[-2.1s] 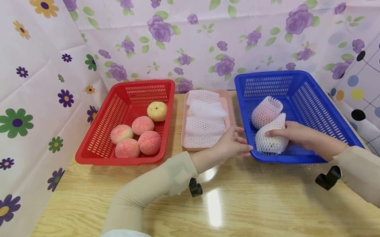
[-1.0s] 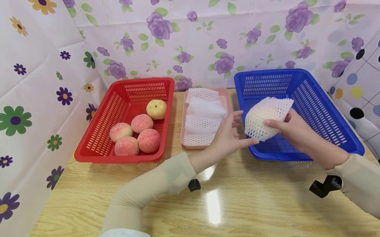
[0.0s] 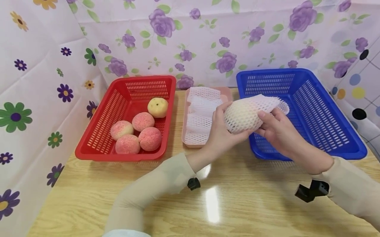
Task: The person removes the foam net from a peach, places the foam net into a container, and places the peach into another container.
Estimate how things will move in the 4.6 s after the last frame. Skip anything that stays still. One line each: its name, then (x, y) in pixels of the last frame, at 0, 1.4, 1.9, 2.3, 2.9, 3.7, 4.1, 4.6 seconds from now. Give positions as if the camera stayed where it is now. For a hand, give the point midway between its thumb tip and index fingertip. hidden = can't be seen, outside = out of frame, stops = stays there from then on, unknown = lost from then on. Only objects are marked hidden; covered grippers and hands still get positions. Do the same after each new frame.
pink and yellow peach: (242, 117) (228, 132) (233, 130) (238, 126) (239, 124) (232, 130) (225, 131) (221, 130)
white foam net: (249, 114) (228, 133) (230, 131) (234, 127) (236, 125) (237, 132) (234, 133) (233, 135)
left hand: (237, 116) (222, 129) (221, 127) (210, 120) (220, 128) (222, 130) (218, 130) (214, 128)
right hand: (254, 107) (228, 134) (233, 130) (236, 127) (236, 125) (232, 128) (230, 127) (235, 129)

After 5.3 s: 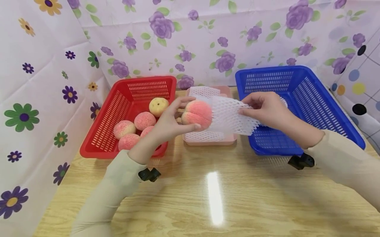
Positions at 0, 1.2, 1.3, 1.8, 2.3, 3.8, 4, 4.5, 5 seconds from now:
pink and yellow peach: (198, 115) (155, 88) (152, 86) (127, 73) (126, 88) (132, 111) (131, 111) (128, 113) (128, 113)
white foam net: (233, 116) (205, 109) (204, 109) (199, 107) (194, 108) (200, 112) stops
left hand: (195, 112) (154, 84) (150, 82) (131, 71) (130, 85) (134, 111) unknown
right hand: (236, 110) (210, 101) (209, 102) (207, 101) (203, 104) (205, 109) (204, 107) (204, 98) (215, 89)

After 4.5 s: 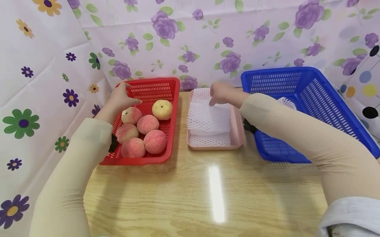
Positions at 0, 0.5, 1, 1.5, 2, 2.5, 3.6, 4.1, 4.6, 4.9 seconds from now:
pink and yellow peach: hidden hidden (272, 118) (272, 118) (272, 118) (271, 118) (271, 120) (272, 117) (271, 109) (274, 105)
white foam net: (287, 104) (287, 104) (287, 104) (287, 104) (287, 104) (274, 118) (272, 120) (272, 118) (270, 111) (272, 108)
left hand: (135, 93) (155, 85) (182, 91) (216, 110) (233, 127) (247, 140) (256, 144) stops
right hand: (209, 101) (221, 91) (241, 90) (255, 100) (263, 107) (263, 111) (260, 116) (261, 115) (262, 108) (264, 104)

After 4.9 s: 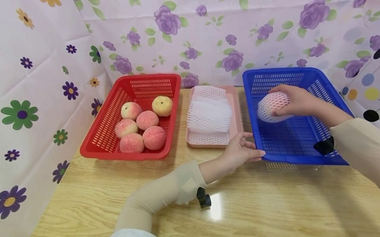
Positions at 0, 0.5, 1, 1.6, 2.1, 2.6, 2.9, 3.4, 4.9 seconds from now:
pink and yellow peach: (276, 105) (280, 103) (274, 110) (264, 117) (254, 123) (245, 130) (244, 130) (244, 130) (237, 129)
white foam net: (274, 107) (273, 105) (266, 112) (256, 118) (248, 123) (240, 129) stops
left hand: (256, 144) (247, 130) (240, 109) (243, 111) (235, 116) (225, 117) (220, 117) (220, 122) (219, 130)
right hand: (266, 104) (268, 101) (260, 107) (251, 113) (246, 123) (244, 132) (243, 133) (242, 133) (246, 133)

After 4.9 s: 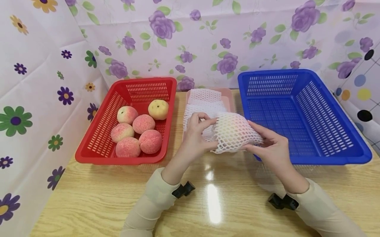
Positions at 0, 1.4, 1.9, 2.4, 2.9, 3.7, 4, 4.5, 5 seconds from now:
pink and yellow peach: (233, 131) (228, 137) (217, 142) (198, 144) (167, 124) (134, 92) (138, 97) (139, 101) (140, 103)
white foam net: (235, 133) (236, 140) (228, 145) (218, 146) (214, 124) (205, 87) (202, 92) (204, 99) (204, 103)
left hand: (215, 132) (217, 136) (206, 141) (190, 141) (164, 121) (133, 90) (137, 95) (137, 98) (139, 99)
right hand: (241, 134) (245, 139) (238, 145) (233, 146) (231, 121) (217, 82) (213, 86) (213, 95) (214, 100)

